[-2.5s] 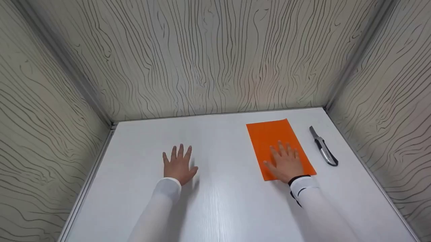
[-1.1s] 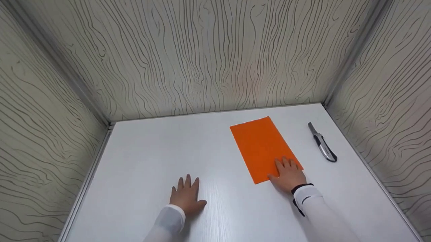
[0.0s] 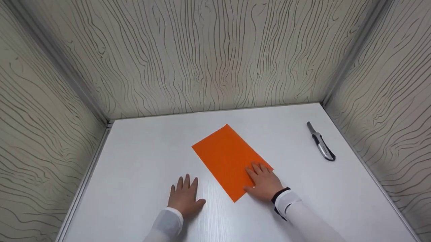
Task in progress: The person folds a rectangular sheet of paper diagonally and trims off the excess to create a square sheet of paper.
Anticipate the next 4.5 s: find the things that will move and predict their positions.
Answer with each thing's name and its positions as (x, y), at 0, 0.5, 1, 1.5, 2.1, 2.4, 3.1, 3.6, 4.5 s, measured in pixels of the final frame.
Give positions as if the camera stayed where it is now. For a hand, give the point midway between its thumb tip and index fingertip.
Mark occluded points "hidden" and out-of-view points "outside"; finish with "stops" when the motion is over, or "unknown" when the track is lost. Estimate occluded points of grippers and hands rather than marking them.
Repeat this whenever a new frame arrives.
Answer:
orange sheet of paper: (231, 161) (222, 169) (218, 176) (218, 176) (218, 176) (218, 177) (218, 178) (218, 178) (215, 174)
right hand: (250, 183) (243, 189) (242, 195) (243, 195) (252, 194) (252, 194) (251, 193) (251, 192) (254, 189)

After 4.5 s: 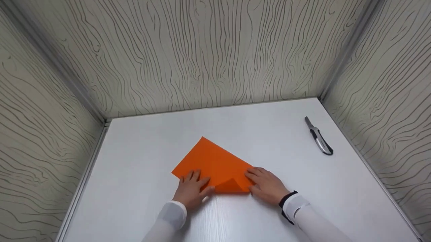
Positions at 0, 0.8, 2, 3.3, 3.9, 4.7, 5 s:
orange sheet of paper: (214, 170) (213, 166) (213, 164) stops
left hand: (217, 188) (215, 187) (208, 183) (214, 172) (220, 179) (223, 185) (226, 183)
right hand: (253, 184) (256, 185) (262, 181) stops

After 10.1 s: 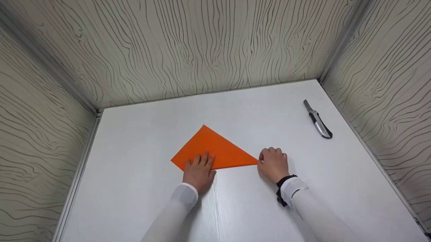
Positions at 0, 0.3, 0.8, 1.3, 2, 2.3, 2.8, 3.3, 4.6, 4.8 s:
left hand: (220, 168) (220, 169) (222, 166) (225, 165) (233, 177) (232, 182) (229, 182) unknown
right hand: (265, 165) (242, 172) (235, 178) (235, 178) (235, 178) (235, 178) (236, 178) (235, 165) (251, 159) (253, 159)

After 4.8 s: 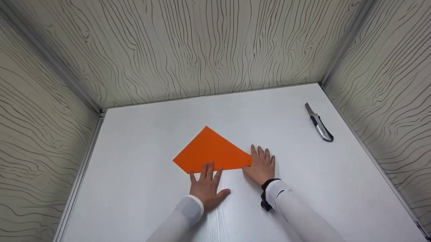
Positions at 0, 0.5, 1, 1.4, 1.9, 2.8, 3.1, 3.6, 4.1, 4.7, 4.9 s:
orange sheet of paper: (212, 153) (212, 152) (213, 152) (213, 153) (212, 153) (213, 153) (213, 153) (215, 153) (226, 158) (229, 161) (229, 160)
right hand: (254, 161) (264, 161) (269, 161) (270, 160) (271, 161) (272, 161) (271, 159) (250, 158) stops

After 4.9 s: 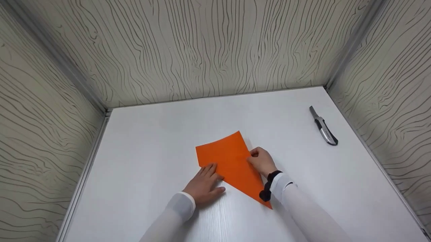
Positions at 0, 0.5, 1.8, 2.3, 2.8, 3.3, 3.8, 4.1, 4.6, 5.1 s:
orange sheet of paper: (232, 162) (234, 161) (235, 155) (237, 155) (237, 158) (240, 158) (244, 159) (244, 157) (244, 153) (249, 163)
left hand: (229, 189) (225, 185) (213, 156) (220, 158) (216, 158) (216, 162) (218, 160) (218, 157) (216, 155) (214, 154)
right hand: (254, 162) (256, 160) (259, 157) (258, 156) (262, 157) (266, 155) (267, 153) (267, 150) (268, 147) (269, 146)

